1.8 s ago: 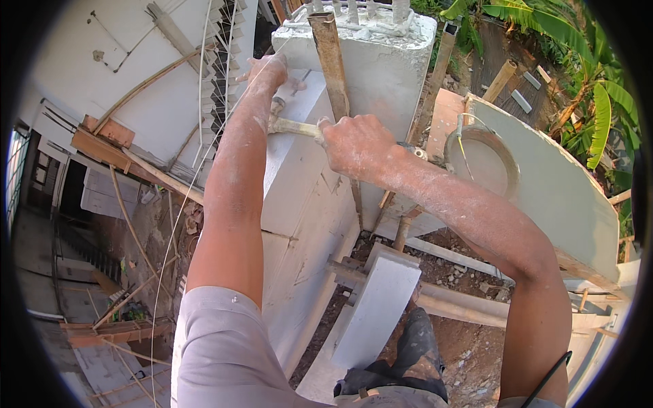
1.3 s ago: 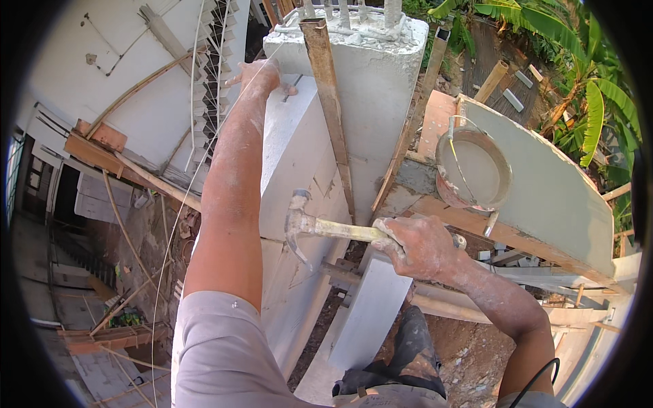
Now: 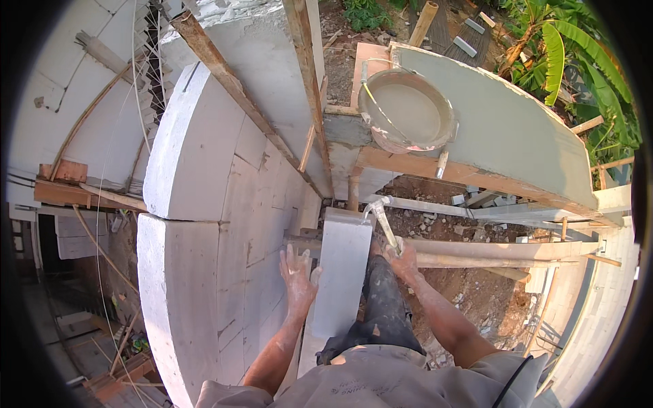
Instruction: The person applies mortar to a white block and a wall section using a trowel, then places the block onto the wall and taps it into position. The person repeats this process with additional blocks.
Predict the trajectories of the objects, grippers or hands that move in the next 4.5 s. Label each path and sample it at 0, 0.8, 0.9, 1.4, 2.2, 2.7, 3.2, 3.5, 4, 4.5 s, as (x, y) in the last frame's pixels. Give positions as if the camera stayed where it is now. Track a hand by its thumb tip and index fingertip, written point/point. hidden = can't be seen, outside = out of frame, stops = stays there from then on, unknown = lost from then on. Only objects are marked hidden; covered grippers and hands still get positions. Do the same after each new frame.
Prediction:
claw hammer: (386, 224) (353, 128) (352, 132) (352, 137) stops
notched mortar trowel: (443, 161) (443, 161) (443, 161) (443, 161) (443, 161) (443, 161) (443, 161) (443, 161) (443, 161) (453, 149)
left hand: (301, 248)/(282, 232) (328, 374)/(324, 370) (328, 376)/(324, 371) (325, 367)/(325, 361) (324, 253)/(316, 252) (313, 267)/(311, 268) (306, 301)/(299, 291) (297, 324)/(292, 318) (306, 340)/(301, 335) (306, 351)/(303, 348)
right hand: (389, 248)/(393, 240) (352, 147)/(361, 134) (354, 149)/(364, 138) (423, 292)/(426, 287) (382, 247)/(374, 246) (376, 253)/(375, 255) (387, 258)/(388, 250) (446, 182)/(444, 177) (408, 168)/(414, 169) (446, 155)/(459, 153)

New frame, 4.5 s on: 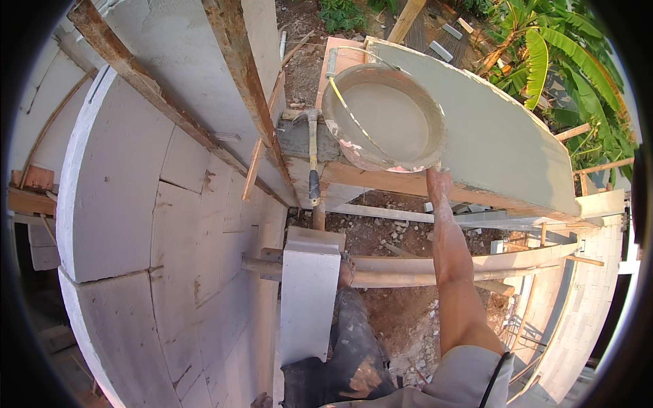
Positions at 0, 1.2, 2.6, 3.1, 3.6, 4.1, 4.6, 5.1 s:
notched mortar trowel: (437, 166) (423, 175) (427, 118) (422, 125) (441, 141) (81, 205) (66, 143) (48, 238)
left hand: (275, 394)/(272, 389) (272, 377)/(267, 370) (124, 391)/(113, 385) (120, 391)/(110, 380) (124, 391)/(111, 382) (129, 385)/(112, 377) (129, 382)/(112, 373) (127, 380)/(111, 369)
right hand: (429, 174)/(443, 170) (434, 215)/(448, 208) (456, 138)/(450, 125) (438, 142)/(449, 139) (465, 164)/(463, 175) (94, 231)/(124, 245) (68, 154)/(71, 171) (68, 269)/(78, 285)

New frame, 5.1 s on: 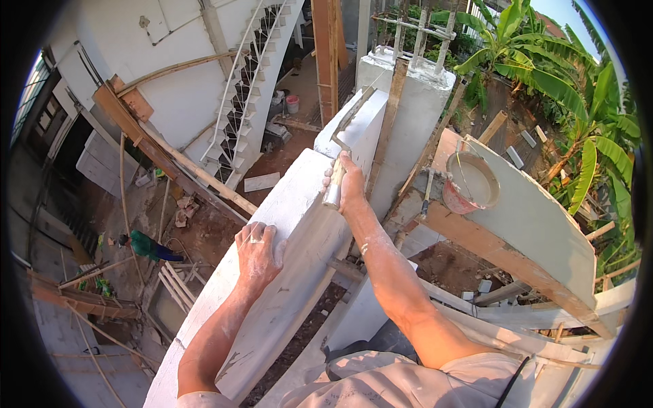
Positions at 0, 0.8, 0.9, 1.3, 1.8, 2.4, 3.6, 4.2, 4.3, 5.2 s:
notched mortar trowel: (342, 131) (372, 147) (380, 171) (484, 186) (496, 189) (372, 112) (341, 122) (486, 189) (486, 187) (381, 113)
left hand: (282, 245)/(272, 231) (274, 253)/(267, 235) (271, 254)/(266, 235) (262, 251)/(255, 237) (263, 253)/(259, 236) (279, 245)/(271, 232) (281, 243)/(273, 230) (266, 249)/(261, 235) (267, 249)/(258, 236) (277, 250)/(268, 236)
right hand: (345, 151)/(334, 163) (389, 191)/(383, 171) (406, 211)/(400, 193) (488, 201)/(493, 196) (505, 201)/(503, 203) (354, 122)/(360, 120) (296, 136)/(325, 127) (487, 203)/(491, 201) (486, 198)/(492, 198) (422, 133)/(415, 122)

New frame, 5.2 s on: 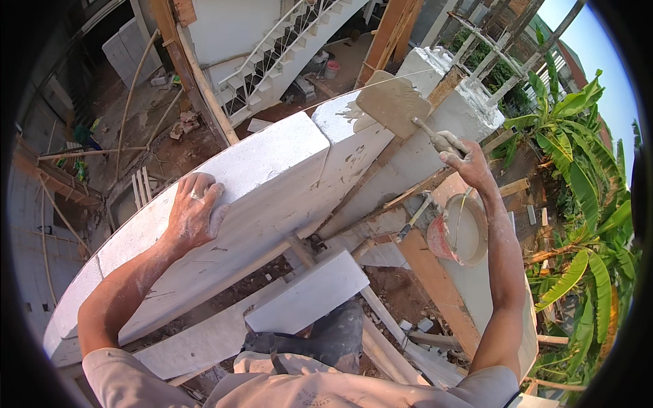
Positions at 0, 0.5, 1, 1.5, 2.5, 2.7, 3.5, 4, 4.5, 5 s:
notched mortar trowel: (408, 114) (351, 108) (337, 185) (474, 240) (363, 126) (363, 123) (358, 102) (355, 109) (483, 238) (480, 247)
left hand: (222, 210)/(218, 190) (220, 210)/(220, 190) (222, 209)/(219, 189) (202, 207)/(204, 186) (226, 210)/(223, 190) (229, 208)/(225, 188) (227, 210)/(224, 190) (204, 212)/(212, 188) (199, 205)/(197, 185) (209, 212)/(212, 192)
right hand: (441, 158)/(440, 142) (395, 129)/(385, 110) (367, 222)/(361, 203) (475, 255)/(480, 258) (388, 144)/(400, 139) (385, 142)/(398, 139) (394, 135)/(393, 113) (390, 137)/(391, 118) (487, 258)/(491, 259) (492, 257)/(487, 264)

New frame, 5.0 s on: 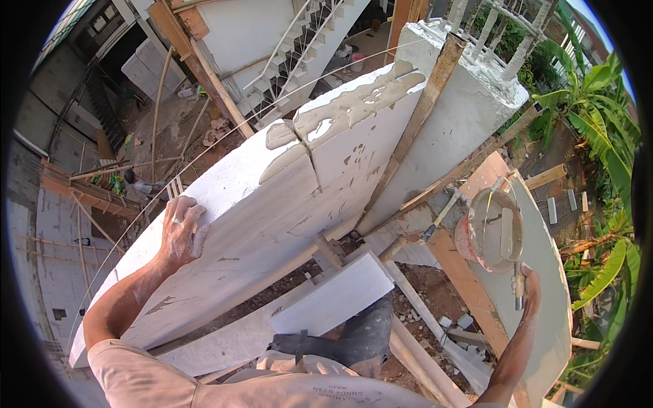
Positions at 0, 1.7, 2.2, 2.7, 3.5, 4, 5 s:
notched mortar trowel: (511, 250) (304, 114) (515, 242) (502, 253) (286, 142) (219, 164) (493, 251)
left hand: (203, 229)/(201, 211) (221, 235)/(205, 237) (206, 231)/(191, 234) (199, 236)/(183, 238) (146, 305)/(141, 314) (122, 326)/(122, 334) (131, 257)/(126, 250)
right hand: (524, 262)/(518, 269) (356, 129)/(340, 107) (514, 264)/(523, 257) (511, 265)/(507, 270) (336, 154)/(330, 124) (263, 176)/(243, 158) (466, 284)/(488, 268)

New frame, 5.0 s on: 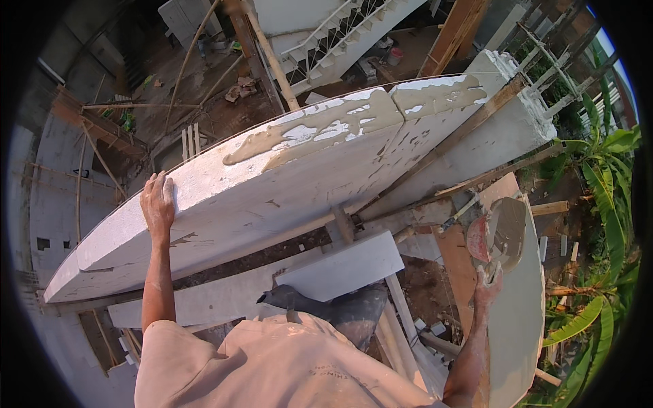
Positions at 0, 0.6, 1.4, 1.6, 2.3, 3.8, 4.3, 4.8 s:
notched mortar trowel: (504, 247) (507, 241) (452, 142) (353, 103) (377, 89) (500, 208) (442, 88) (447, 127)
left hand: (168, 181)/(161, 174) (151, 185)/(141, 182) (167, 183)/(163, 174) (170, 184)/(166, 175) (172, 183)/(166, 174) (163, 181)/(160, 175) (172, 183)/(166, 175) (175, 184)/(168, 174)
right hand: (479, 269)/(498, 260) (508, 253)/(511, 254) (491, 172)/(484, 158) (402, 125)/(394, 103) (421, 114)/(412, 97) (514, 236)/(497, 219) (415, 72)/(417, 80) (472, 147)/(450, 134)

